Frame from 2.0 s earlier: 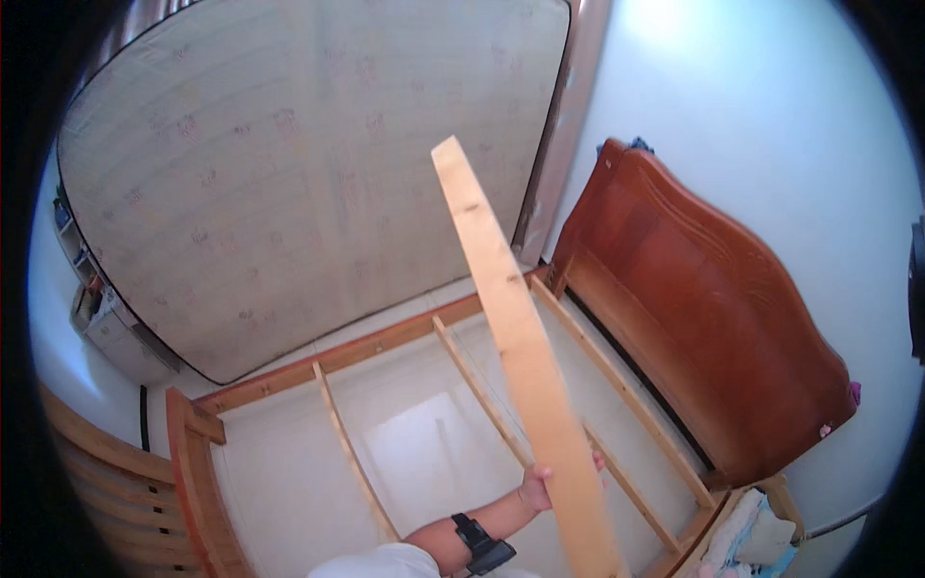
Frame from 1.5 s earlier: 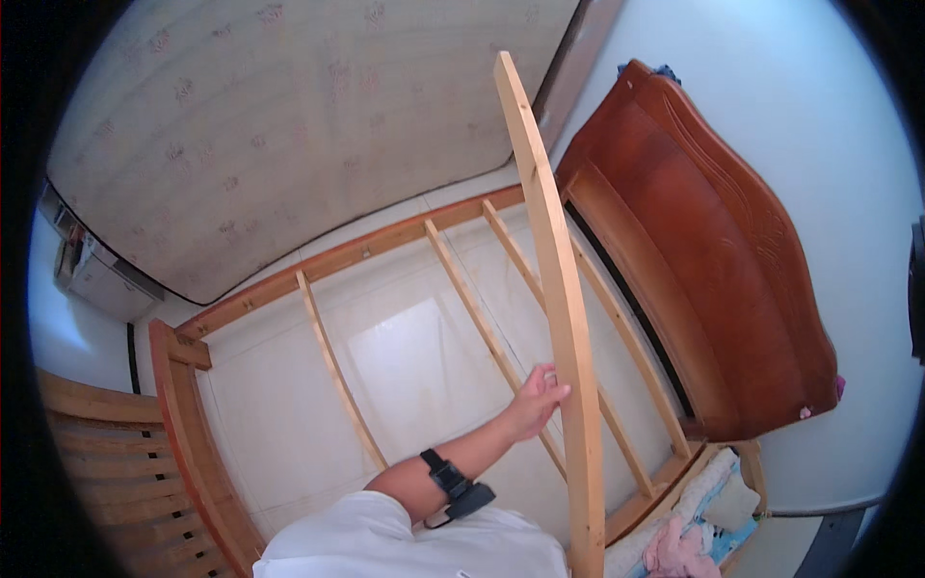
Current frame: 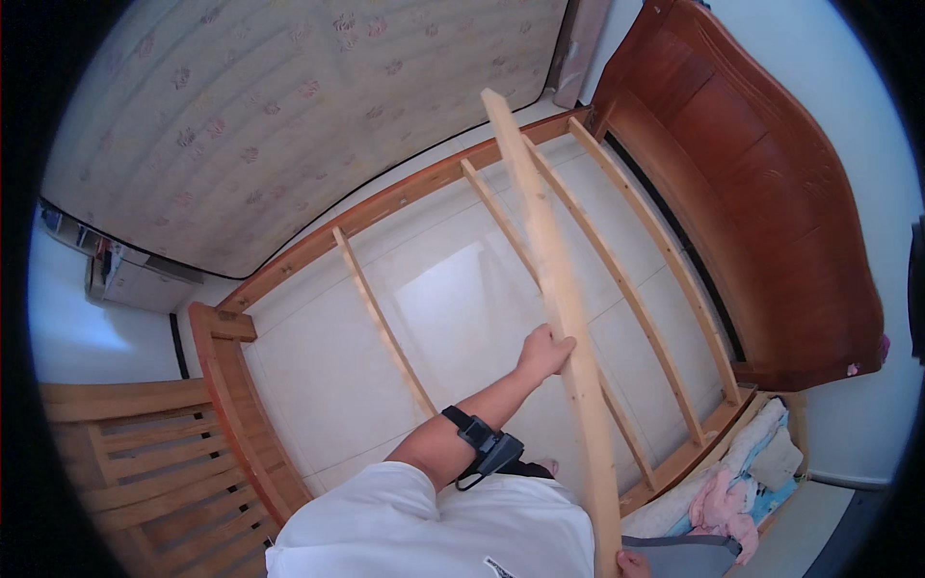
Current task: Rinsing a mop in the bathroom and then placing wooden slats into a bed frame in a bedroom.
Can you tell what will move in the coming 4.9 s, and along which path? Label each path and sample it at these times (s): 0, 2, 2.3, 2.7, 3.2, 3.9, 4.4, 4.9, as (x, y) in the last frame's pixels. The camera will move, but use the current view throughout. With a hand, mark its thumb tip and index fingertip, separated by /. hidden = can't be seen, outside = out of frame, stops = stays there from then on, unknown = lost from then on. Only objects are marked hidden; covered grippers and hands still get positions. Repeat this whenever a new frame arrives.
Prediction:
long wooden slat: (575, 354) (512, 436) (542, 457) (558, 473) (588, 445) (556, 457) (534, 459) (555, 465)
grey woven mat: (682, 556) (682, 556) (682, 556) (682, 556) (682, 556) (671, 570) outside outside
left hand: (574, 341)/(565, 341) (460, 334)/(453, 316) (522, 440)/(545, 434) (552, 432)/(565, 433) (580, 409)/(591, 409) (550, 417)/(565, 419) (531, 426)/(542, 426) (526, 427)/(538, 428)
right hand: (623, 554)/(621, 546) (539, 456)/(542, 451) (537, 460)/(542, 453) (596, 501)/(602, 496) (588, 528)/(590, 527) (596, 556)/(596, 556) (596, 535)/(597, 537) (591, 518)/(587, 521)

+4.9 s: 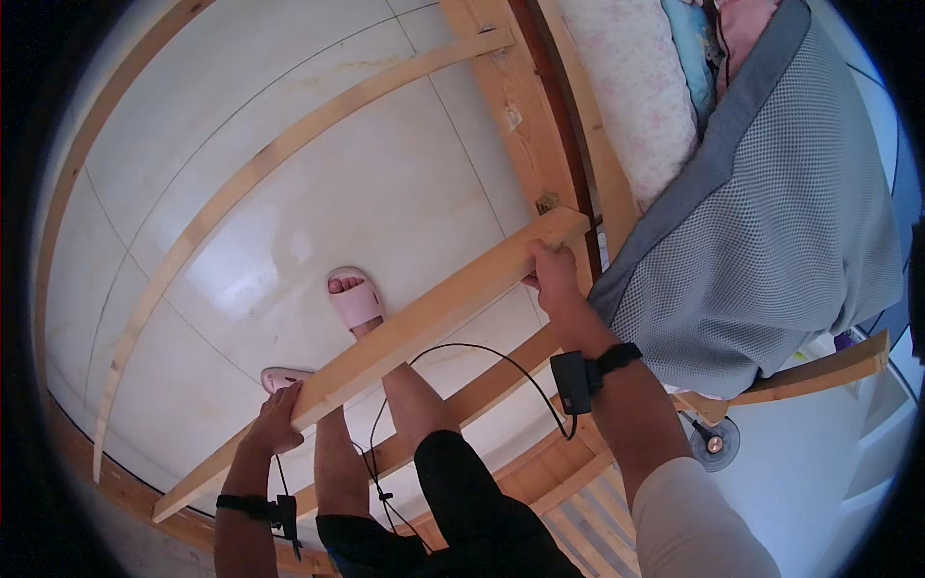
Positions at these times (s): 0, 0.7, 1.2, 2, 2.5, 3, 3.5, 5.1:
long wooden slat: (369, 358) (368, 345) (341, 363) (321, 398) stops
left hand: (297, 436)/(297, 383) (303, 413)/(299, 381) (314, 424)/(294, 388) outside outside/(274, 565) outside/(309, 570) outside (705, 372)/(699, 358)
right hand: (531, 244)/(536, 241) (518, 237)/(530, 242) (507, 258)/(518, 257) (525, 526)/(532, 509) outside outside/(497, 574) (507, 531)/(503, 526) (586, 515)/(580, 509)

